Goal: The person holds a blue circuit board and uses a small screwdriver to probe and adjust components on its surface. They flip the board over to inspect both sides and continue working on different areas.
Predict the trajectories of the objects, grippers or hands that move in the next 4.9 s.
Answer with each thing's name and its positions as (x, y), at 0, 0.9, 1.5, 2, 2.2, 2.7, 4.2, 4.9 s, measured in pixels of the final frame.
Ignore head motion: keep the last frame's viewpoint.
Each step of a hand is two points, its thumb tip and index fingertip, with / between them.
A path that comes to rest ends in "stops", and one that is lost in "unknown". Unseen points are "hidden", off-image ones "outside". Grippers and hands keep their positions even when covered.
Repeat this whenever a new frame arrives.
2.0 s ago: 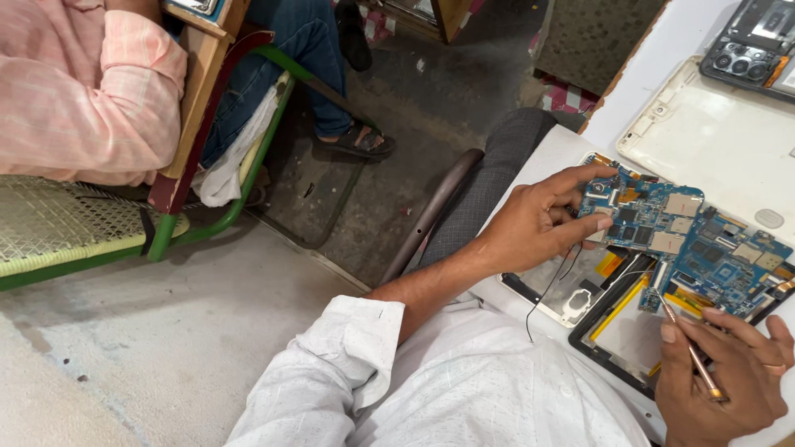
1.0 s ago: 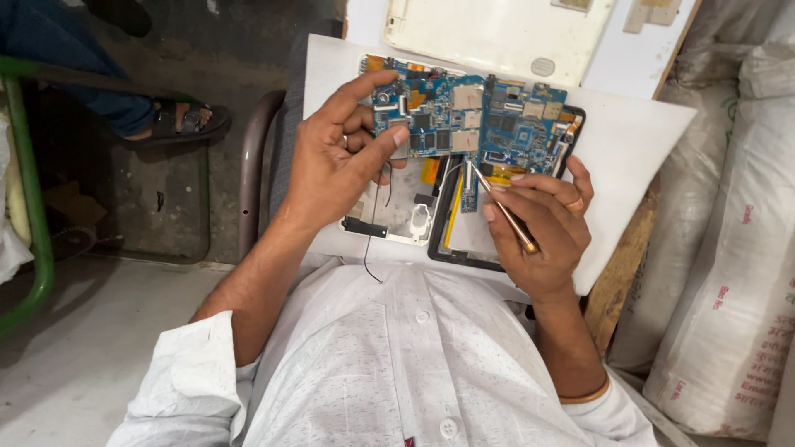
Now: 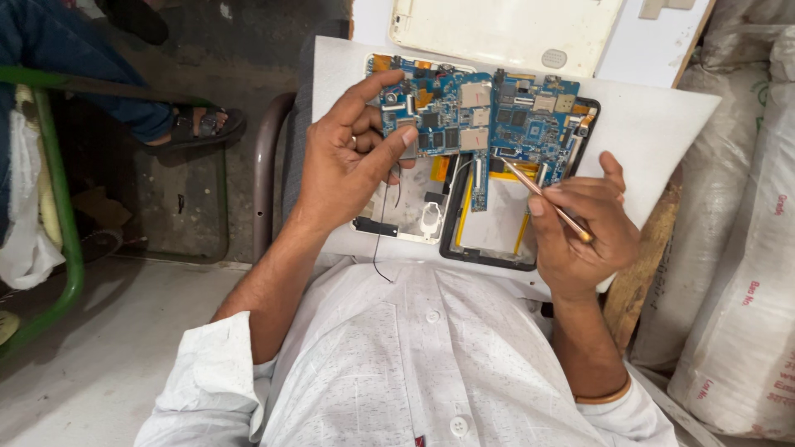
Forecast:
blue circuit board with dangling wires: (441, 112) (439, 116) (432, 116) (433, 120) (434, 118) (433, 117) (472, 156) (475, 190)
small copper-colored screwdriver: (549, 202) (524, 208) (507, 226) (527, 228) (506, 228) (505, 221) (566, 184) (587, 170)
left hand: (410, 133)/(398, 74) (408, 130)/(394, 73) (406, 133)/(387, 83) (407, 133)/(389, 89) (408, 132)/(388, 87) (409, 134)/(389, 89) (441, 175)/(423, 120) (455, 200)/(461, 118)
right hand: (535, 196)/(551, 198) (507, 204)/(519, 203) (486, 218)/(505, 228) (505, 211)/(522, 224) (484, 222)/(504, 232) (488, 212)/(503, 227) (519, 220)/(547, 202) (572, 203)/(572, 179)

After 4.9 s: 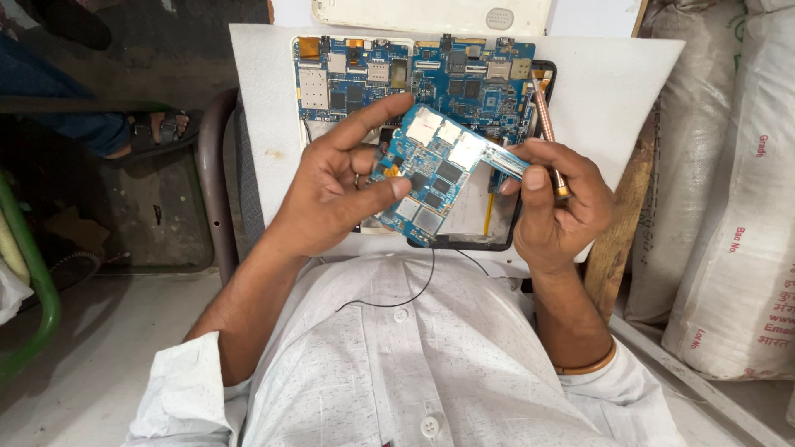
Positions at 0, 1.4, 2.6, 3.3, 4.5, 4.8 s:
small copper-colored screwdriver: (548, 134) (553, 132) (559, 184) (510, 178) (534, 163) (525, 176)
left hand: (409, 186)/(405, 94) (396, 184)/(394, 87) (394, 142)/(409, 112) stops
right hand: (535, 173)/(534, 146) (514, 175)/(541, 144) (578, 219)/(571, 168) (514, 203)/(506, 171) (539, 175)/(536, 149) (530, 196)/(525, 164)

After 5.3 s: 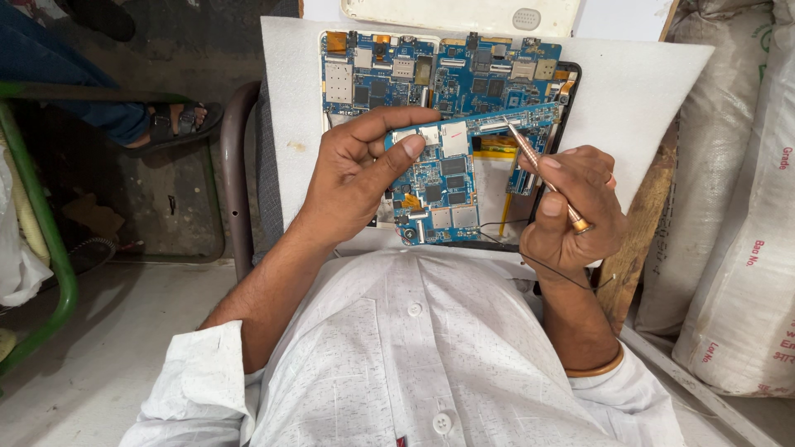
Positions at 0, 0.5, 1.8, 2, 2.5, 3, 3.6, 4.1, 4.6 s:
blue circuit board with dangling wires: (439, 175) (436, 172) (439, 170) (440, 167) (437, 168) (430, 176) (437, 181) (447, 142) (425, 107)
small copper-colored screwdriver: (547, 176) (544, 181) (536, 177) (553, 169) (521, 177) (640, 165) (612, 138) (628, 131) (593, 140)
left hand: (417, 145)/(435, 120) (412, 141)/(430, 117) (417, 143)/(432, 117) (416, 141)/(432, 115) (416, 142)/(431, 116) (412, 144)/(430, 118) (425, 153)/(431, 111) (425, 210)/(413, 94) (371, 132)/(392, 77)
right hand: (547, 196)/(546, 167) (547, 206)/(542, 174) (539, 196)/(535, 168) (557, 186)/(553, 159) (519, 196)/(518, 171) (669, 214)/(649, 167) (522, 167)/(562, 142) (539, 155)/(571, 143) (495, 173)/(528, 159)

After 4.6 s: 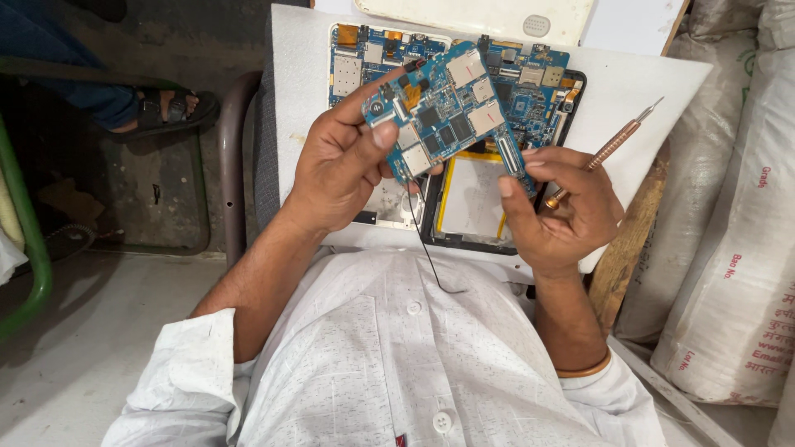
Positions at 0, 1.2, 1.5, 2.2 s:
blue circuit board with dangling wires: (441, 108) (418, 84) (418, 79) (416, 77)
small copper-colored screwdriver: (604, 153) (585, 168) stops
left hand: (388, 129)/(410, 75) (351, 65)/(399, 80) (343, 63)/(394, 80) (343, 61)/(397, 78)
right hand: (505, 179)/(538, 167) (492, 219)/(523, 178) (502, 208)/(528, 178) (507, 203)/(531, 177)

